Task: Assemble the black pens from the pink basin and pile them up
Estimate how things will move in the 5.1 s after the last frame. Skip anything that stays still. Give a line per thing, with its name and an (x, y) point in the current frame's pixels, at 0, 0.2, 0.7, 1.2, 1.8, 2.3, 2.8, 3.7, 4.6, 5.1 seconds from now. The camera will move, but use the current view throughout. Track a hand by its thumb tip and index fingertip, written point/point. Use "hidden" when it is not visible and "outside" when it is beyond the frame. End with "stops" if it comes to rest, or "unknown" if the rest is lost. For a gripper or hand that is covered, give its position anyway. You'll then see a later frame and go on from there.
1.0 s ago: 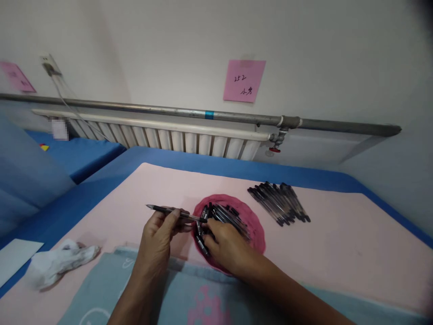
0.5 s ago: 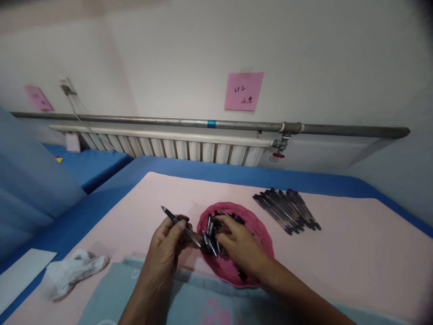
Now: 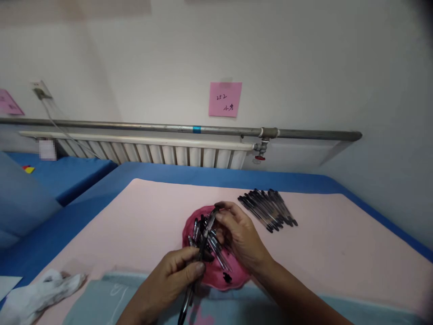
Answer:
black pen: (192, 282) (193, 274) (194, 261) (262, 201) hidden hidden hidden hidden hidden hidden
pen cap: (211, 221) (206, 227) (200, 226) hidden hidden hidden hidden hidden hidden hidden
clear-barreled black pen: hidden hidden hidden hidden hidden hidden (196, 258) (188, 257) (200, 265) (200, 266)
left hand: (204, 263)/(205, 277) (204, 262)/(206, 270) (203, 248)/(198, 229) (193, 236)/(193, 227) (184, 230)/(184, 228) (186, 232)/(187, 229) (186, 232)/(190, 237) (187, 235)/(193, 234) (209, 254)/(215, 256) (209, 255)/(215, 257)
right hand: (216, 212)/(216, 206) (211, 221)/(210, 213) (200, 242)/(199, 234) (260, 199)/(255, 197) (230, 227)/(226, 233) (226, 248)/(218, 247) (213, 249)/(212, 255) (225, 249)/(220, 250) (217, 227)/(219, 225) (216, 230)/(218, 227)

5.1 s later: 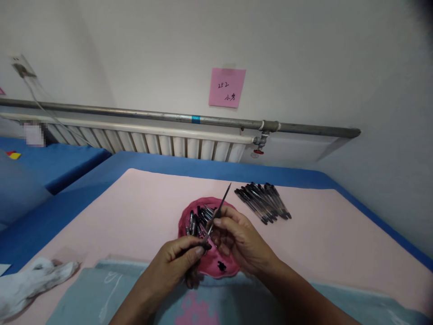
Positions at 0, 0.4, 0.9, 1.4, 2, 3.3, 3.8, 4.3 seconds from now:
clear-barreled black pen: (197, 255) (195, 257) (170, 245) (166, 235) (170, 240) (191, 243) (188, 246) (185, 247)
black ink refill: (219, 209) (218, 211) (169, 197) (162, 216) (168, 217) hidden hidden hidden
small pen tip cone: hidden hidden hidden hidden hidden (204, 212) (197, 227) (192, 232)
left hand: (206, 245)/(212, 247) (203, 244)/(209, 250) (172, 217)/(179, 217) (165, 212)/(171, 210) (170, 214)/(177, 214) (195, 227)/(195, 247) (189, 219)/(191, 243) (187, 219)/(193, 240)
right hand: (213, 221)/(215, 218) (208, 227)/(212, 228) (218, 216)/(214, 217) (213, 245)/(210, 252) (207, 243)/(204, 240) (205, 216)/(208, 207) (197, 227)/(198, 217) (191, 239)/(192, 228)

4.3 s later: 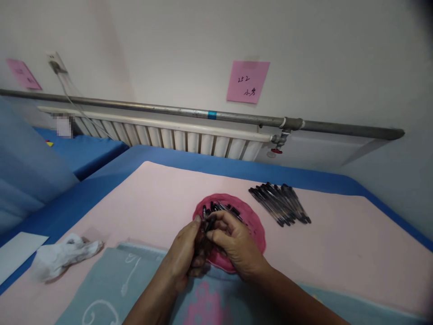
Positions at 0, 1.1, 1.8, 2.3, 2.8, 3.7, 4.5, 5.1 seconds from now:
clear-barreled black pen: (202, 239) (196, 239) (201, 238) (207, 243) (211, 238) (202, 232) (210, 235) (186, 219)
left hand: (204, 212)/(208, 234) (203, 215)/(203, 230) (208, 220)/(203, 236) (217, 226)/(211, 240) (221, 229)/(218, 236) (211, 221)/(207, 232) (222, 234)/(220, 242) (190, 210)/(188, 211)
right hand: (208, 232)/(209, 221) (225, 229)/(221, 233) (225, 236)/(218, 237) (225, 214)/(226, 211) (220, 219)/(222, 219) (218, 223)/(210, 213) (222, 218)/(220, 220) (227, 216)/(223, 214)

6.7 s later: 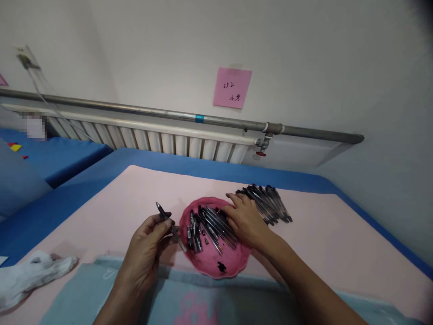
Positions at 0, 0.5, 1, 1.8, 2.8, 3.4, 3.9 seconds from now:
clear-barreled black pen: (171, 227) (173, 229) (176, 231) (177, 233) (180, 236) (177, 222) (179, 223)
left hand: (174, 218)/(170, 216) (178, 219)/(174, 218) (182, 221)/(177, 220) (183, 223)/(180, 223) (186, 226)/(184, 224) (173, 222)/(169, 218) (175, 224)/(172, 220)
right hand: (229, 215)/(221, 209) (229, 213)/(222, 211) (229, 218)/(219, 212) (227, 216)/(222, 214) (224, 210)/(219, 211) (207, 227)/(204, 219) (207, 225)/(203, 219)

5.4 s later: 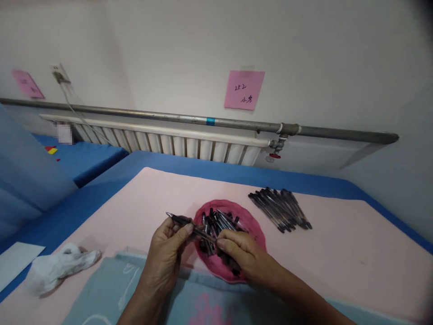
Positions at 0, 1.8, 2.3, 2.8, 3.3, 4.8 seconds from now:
clear-barreled black pen: (194, 229) (207, 232) (218, 219) (280, 205) hidden hidden
pen cap: hidden (213, 215) (221, 200) hidden hidden hidden
right hand: (217, 239)/(225, 258) (211, 222)/(212, 216) (221, 225)/(217, 215) (276, 204)/(271, 203) (241, 243)/(237, 252) (225, 251)/(219, 235)

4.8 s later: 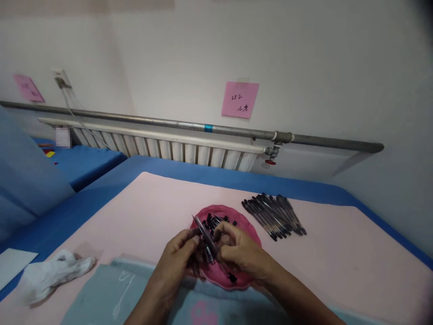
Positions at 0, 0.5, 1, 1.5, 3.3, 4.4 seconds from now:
clear pen barrel: (206, 237) (198, 237) (202, 244) (205, 247) (193, 237) (185, 239)
black ink refill: (204, 234) (193, 231) (196, 232) (234, 219) (185, 223) (181, 219)
left hand: (203, 235)/(205, 236) (202, 232)/(203, 234) (208, 240)/(208, 237) (212, 250)/(219, 245) (195, 229)/(200, 225) (190, 226)/(190, 221)
right hand: (221, 257)/(215, 241) (208, 258)/(210, 251) (210, 258)/(206, 259) (230, 223)/(231, 222) (221, 248)/(217, 254) (217, 247)/(213, 249)

